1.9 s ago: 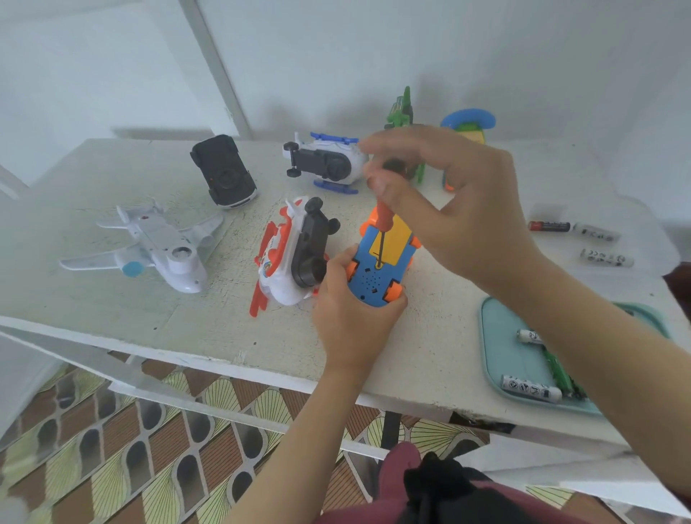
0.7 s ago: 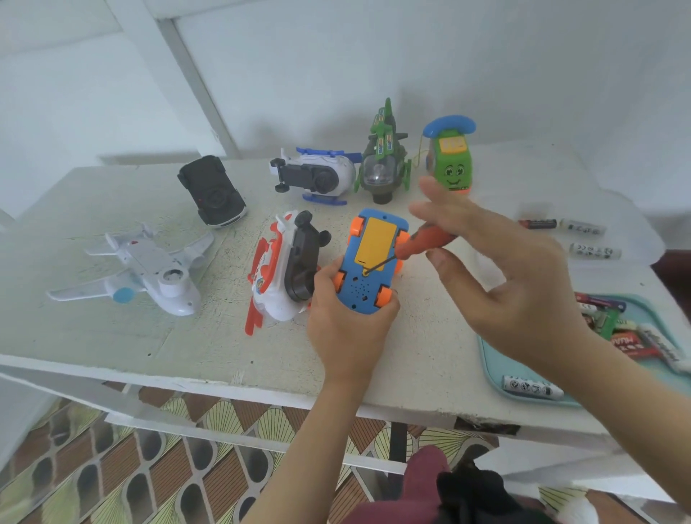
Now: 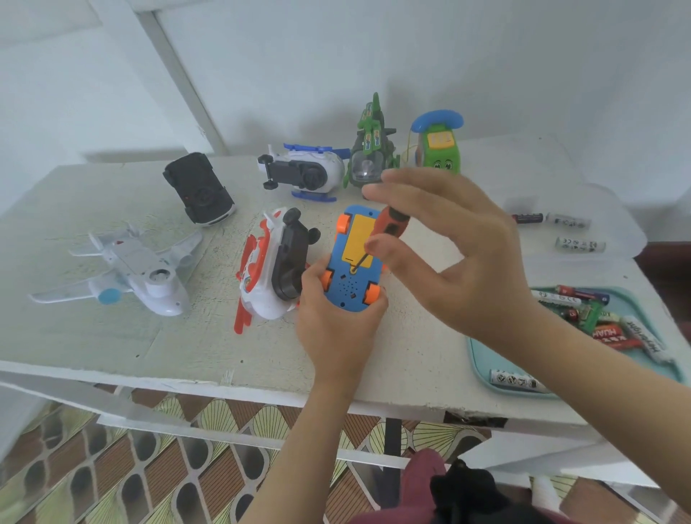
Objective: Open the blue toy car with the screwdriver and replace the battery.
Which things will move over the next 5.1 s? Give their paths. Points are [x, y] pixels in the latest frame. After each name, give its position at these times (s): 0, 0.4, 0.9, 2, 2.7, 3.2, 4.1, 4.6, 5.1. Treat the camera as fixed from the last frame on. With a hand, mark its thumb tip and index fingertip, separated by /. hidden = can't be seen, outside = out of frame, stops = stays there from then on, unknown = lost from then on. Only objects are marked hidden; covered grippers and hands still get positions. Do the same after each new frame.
blue toy car with orange wheels: [355, 259] [359, 259] [357, 259] [366, 260] [366, 261] [364, 261] [366, 260] [369, 250] [373, 247]
red-handled screwdriver: [381, 232] [376, 224] [375, 221] [411, 233] [414, 236] [416, 235] [435, 235] [452, 275] [458, 274]
yellow battery cover: [360, 241] [360, 241] [360, 241] [360, 241] [360, 241] [360, 241] [360, 241] [383, 232] [391, 231]
left hand: [381, 289]/[335, 264] [379, 288]/[334, 264] [381, 286]/[335, 262] [382, 290]/[339, 259] [378, 292]/[337, 259] [376, 291]/[334, 260] [375, 291]/[340, 253] [377, 278]/[339, 242] [385, 270]/[355, 230]
right hand: [374, 227]/[372, 186] [388, 189]/[371, 175] [386, 187]/[366, 170] [417, 219]/[411, 180] [435, 223]/[420, 204] [444, 224]/[422, 191] [455, 233]/[445, 204] [466, 276]/[460, 289] [474, 271]/[470, 292]

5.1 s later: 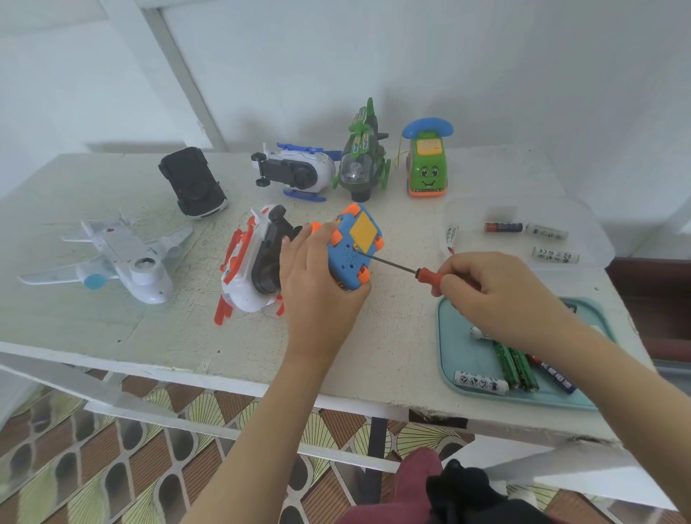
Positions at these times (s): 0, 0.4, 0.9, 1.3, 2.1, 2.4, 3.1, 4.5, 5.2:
blue toy car with orange wheels: [350, 246] [351, 244] [343, 244] [343, 244] [348, 239] [362, 238] [362, 219] [490, 160] [482, 175]
red-handled screwdriver: [426, 277] [412, 285] [388, 294] [390, 292] [398, 290] [403, 292] [464, 242] [588, 212] [603, 229]
yellow battery cover: [363, 231] [363, 230] hidden hidden hidden hidden [418, 250] stops
black and silver battery: hidden hidden hidden hidden hidden hidden [382, 210] [528, 150] [550, 158]
blue and yellow battery: hidden hidden hidden hidden hidden hidden [376, 202] [500, 149] [488, 168]
left hand: [360, 270]/[333, 229] [357, 269]/[335, 228] [354, 250]/[338, 223] [353, 256]/[341, 224] [350, 259]/[376, 240] [352, 265]/[386, 252] [350, 247]/[340, 197] [463, 197]/[452, 146] [449, 208]/[449, 161]
right hand: [442, 275]/[437, 295] [411, 288]/[419, 306] [382, 293]/[404, 323] [388, 293]/[396, 316] [396, 285]/[388, 312] [400, 287]/[391, 310] [455, 230]/[449, 254] [594, 198]/[583, 241] [595, 221]/[641, 259]

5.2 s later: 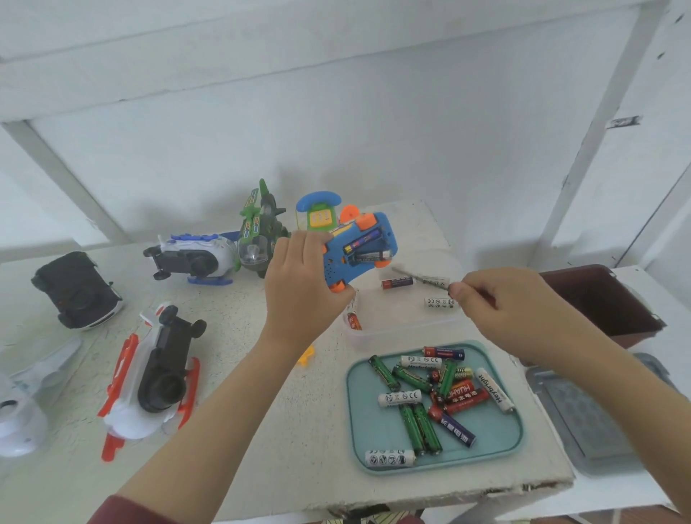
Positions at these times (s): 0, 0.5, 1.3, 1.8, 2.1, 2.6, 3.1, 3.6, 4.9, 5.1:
blue toy car with orange wheels: [357, 247] [365, 232] [364, 231] [379, 242] [382, 242] [373, 244] [360, 245] [344, 249] [257, 354] [261, 349]
red-handled screwdriver: [453, 288] [415, 264] [378, 287] [399, 299] [395, 295] [393, 296] [389, 295] [410, 314] [311, 415] [311, 415]
black and silver battery: [370, 256] [401, 291] stops
blue and yellow battery: [363, 240] [371, 222] [370, 222] [384, 235] [388, 235] [379, 235] [367, 241] [402, 318] stops
white battery: [390, 458] [390, 458] [390, 458] [390, 458] [390, 458] [390, 458] [390, 458] [390, 458] [381, 458] [366, 437]
left hand: [337, 281]/[325, 241] [348, 263]/[332, 225] [347, 266]/[337, 230] [354, 274]/[349, 232] [361, 277]/[351, 235] [354, 278]/[341, 238] [344, 280]/[330, 241] [321, 284]/[312, 244] [289, 376]/[228, 335] [301, 387]/[232, 336]
right hand: [447, 281]/[486, 311] [412, 255]/[441, 287] [381, 277]/[397, 312] [403, 291]/[427, 326] [398, 284]/[422, 320] [397, 286]/[419, 320] [398, 286]/[415, 326] [417, 299]/[434, 337] [375, 474]/[380, 448] [362, 441]/[375, 436]

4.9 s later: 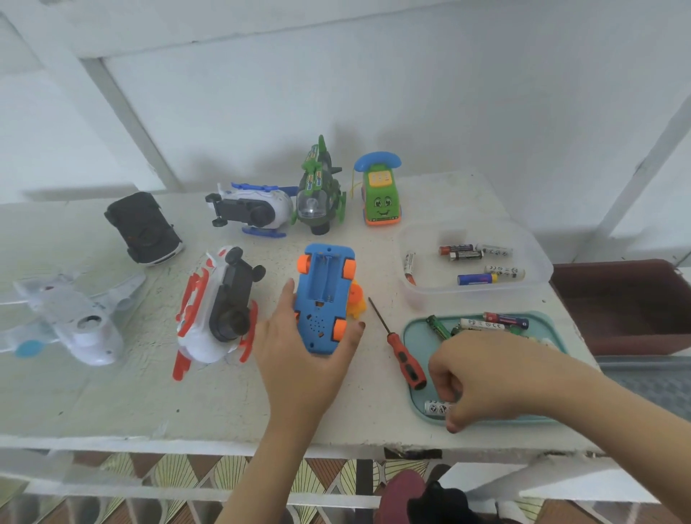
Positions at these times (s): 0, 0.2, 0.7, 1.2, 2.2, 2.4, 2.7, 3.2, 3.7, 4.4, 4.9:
white battery: [441, 408] [430, 386] [354, 283] [339, 275] stops
green battery: [457, 393] [457, 393] [457, 393] [457, 393] [457, 393] [451, 403] [439, 350] [408, 332] [382, 316] [389, 272] [334, 269]
left hand: [358, 319]/[295, 278] [363, 334]/[302, 278] [369, 330]/[306, 283] stops
right hand: [435, 421]/[440, 398] [425, 389]/[442, 385] [355, 274]/[362, 263] [332, 258]/[336, 254] [441, 357]/[436, 360] [439, 364]/[430, 357] [420, 352]/[416, 353] [382, 340]/[373, 335] [388, 309]/[382, 310] [381, 268]/[374, 254] [334, 272]/[319, 259]

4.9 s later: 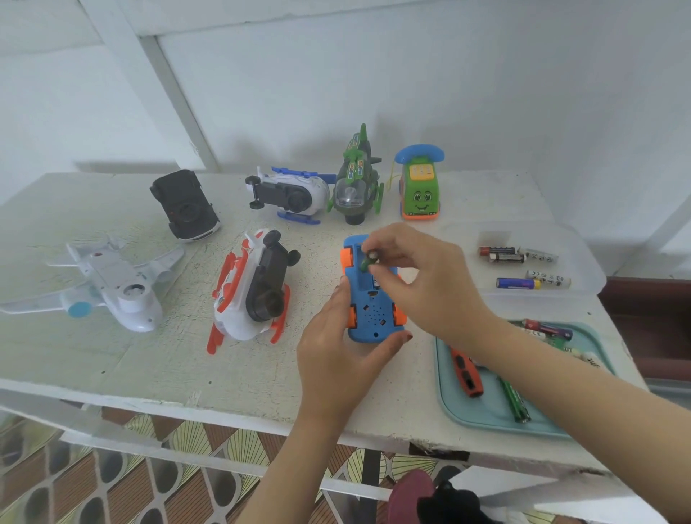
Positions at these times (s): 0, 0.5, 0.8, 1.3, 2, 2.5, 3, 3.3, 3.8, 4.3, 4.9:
blue toy car with orange wheels: [373, 288] [370, 288] [371, 287] [371, 289] [322, 302] [321, 298] [331, 295] stops
yellow battery cover: hidden hidden hidden hidden [384, 291] [391, 283] [342, 240] [328, 273] stops
white battery: [377, 266] [377, 266] [377, 266] [377, 266] [324, 280] [321, 277] [332, 274] hidden hidden hidden hidden
green battery: [369, 260] [363, 264] [362, 265] [360, 267] [307, 285] [306, 283] [316, 279] [311, 285] hidden hidden hidden
left hand: [404, 324]/[344, 277] [402, 320]/[345, 278] [402, 323]/[341, 278] [403, 325]/[340, 279] [371, 334]/[298, 290] [352, 324]/[296, 286] [335, 313]/[297, 272] [335, 310]/[295, 261] [338, 314]/[312, 272] [337, 312]/[317, 272] [339, 315]/[321, 275]
right hand: [376, 263]/[363, 248] [365, 282]/[354, 266] [358, 282]/[376, 232] [359, 285]/[371, 238] [377, 260]/[386, 270] [390, 270]/[395, 274] [354, 253]/[344, 243] [340, 280]/[353, 252] [338, 282]/[351, 256] [344, 280]/[357, 256] [348, 278]/[358, 255]

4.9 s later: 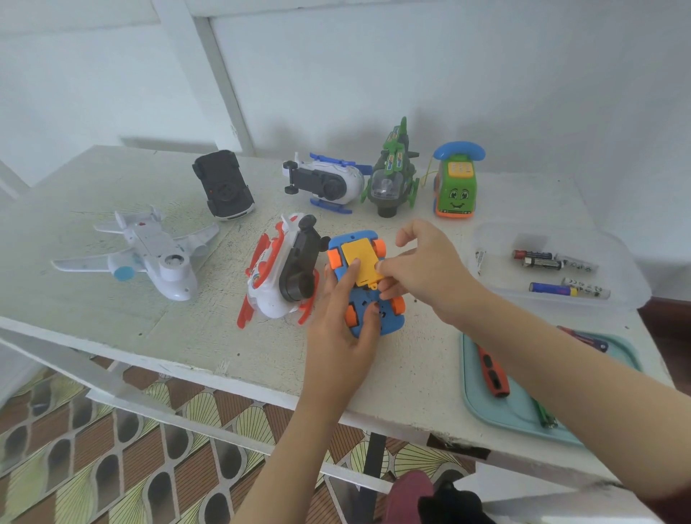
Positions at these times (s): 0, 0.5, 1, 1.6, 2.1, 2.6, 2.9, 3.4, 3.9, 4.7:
red-handled screwdriver: [490, 364] [490, 364] [490, 364] [490, 364] [490, 364] [490, 364] [490, 364] [490, 364] [490, 364] [482, 348]
tiny screw: hidden hidden hidden hidden [395, 271] [372, 285] [365, 288] [367, 290] [366, 288] [373, 288]
left hand: [372, 302]/[356, 261] [370, 301]/[358, 261] [394, 312]/[358, 259] [393, 312]/[357, 256] [394, 313]/[356, 257] [395, 312]/[357, 257] [394, 313]/[355, 258] [393, 312]/[355, 256] [393, 311]/[353, 256] [401, 315]/[375, 273]
right hand: [382, 266]/[395, 245] [369, 258]/[385, 257] [409, 256]/[403, 265] [414, 285]/[418, 291] [395, 276]/[395, 273] [372, 284]/[371, 277] [365, 289]/[365, 275] [365, 292]/[367, 269] [363, 293]/[381, 258] [448, 337]/[498, 342]

